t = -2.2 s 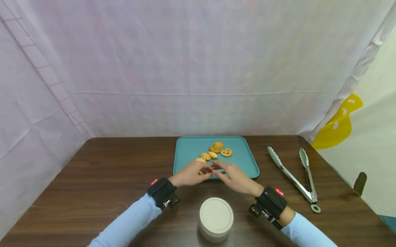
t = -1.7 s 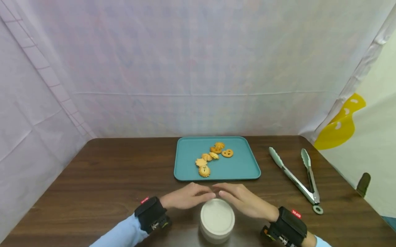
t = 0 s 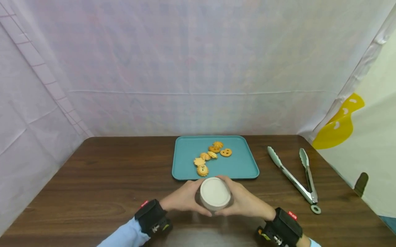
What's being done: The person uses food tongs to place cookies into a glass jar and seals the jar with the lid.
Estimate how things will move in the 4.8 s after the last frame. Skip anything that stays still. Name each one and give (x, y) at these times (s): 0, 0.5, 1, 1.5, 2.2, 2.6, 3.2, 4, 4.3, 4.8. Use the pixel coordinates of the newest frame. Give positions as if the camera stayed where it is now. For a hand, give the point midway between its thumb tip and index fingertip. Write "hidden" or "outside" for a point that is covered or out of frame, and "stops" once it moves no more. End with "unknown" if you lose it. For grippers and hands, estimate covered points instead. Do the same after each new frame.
clear glass jar: (215, 204) (213, 199) (213, 197) stops
right hand: (212, 193) (211, 187) (210, 184) (206, 184) (206, 185) (205, 186) (206, 185) (204, 185) (205, 187) (207, 184)

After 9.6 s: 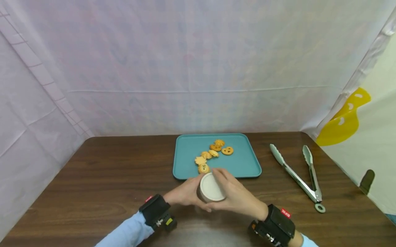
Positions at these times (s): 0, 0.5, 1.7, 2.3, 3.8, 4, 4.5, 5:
white round jar lid: (214, 187) (214, 187) (215, 187) (214, 186) (231, 184) (239, 185) (251, 194) (251, 196)
right hand: (206, 186) (207, 186) (208, 186) (208, 185) (224, 183) (231, 183) (241, 192) (242, 196)

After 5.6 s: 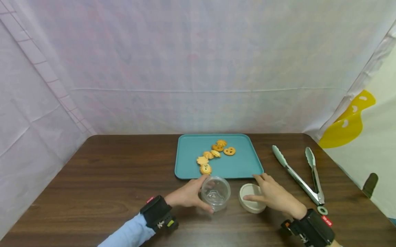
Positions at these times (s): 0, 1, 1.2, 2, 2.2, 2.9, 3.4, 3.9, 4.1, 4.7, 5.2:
metal tongs with mint tips: (306, 179) (306, 179) (305, 179) (305, 177) (306, 176) (291, 162) (272, 164) (264, 156) (262, 157) (258, 157) (257, 156)
right hand: (247, 185) (293, 170) (292, 171) (298, 175) (299, 174) (285, 161) (266, 163) (260, 157) (258, 156) (254, 156) (253, 156)

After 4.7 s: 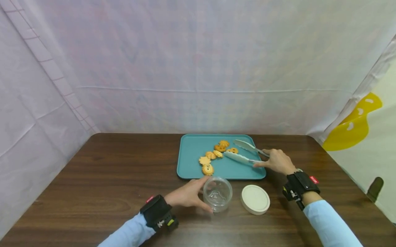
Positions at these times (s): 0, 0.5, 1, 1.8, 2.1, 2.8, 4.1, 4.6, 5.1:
metal tongs with mint tips: (260, 158) (260, 157) (262, 157) (267, 163) (268, 165) (265, 179) (255, 190) (256, 192) (257, 192)
pretzel-shaped cookie: (232, 151) (235, 149) (236, 148) (237, 152) (235, 154) (229, 174) (217, 187) (217, 187) (216, 199)
right hand: (257, 157) (255, 157) (257, 157) (264, 164) (265, 167) (264, 181) (252, 191) stops

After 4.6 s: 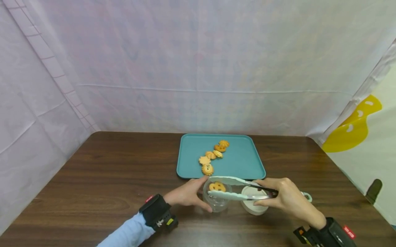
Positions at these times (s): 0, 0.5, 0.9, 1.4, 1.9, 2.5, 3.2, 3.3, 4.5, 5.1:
metal tongs with mint tips: (256, 192) (257, 193) (256, 187) (254, 169) (250, 164) (247, 161) (250, 161) (251, 161) (262, 170) (267, 176)
pretzel-shaped cookie: (217, 187) (216, 199) stops
right hand: (251, 192) (253, 193) (253, 186) (251, 171) (247, 165) (244, 163) (246, 162) (247, 162) (260, 171) (264, 178)

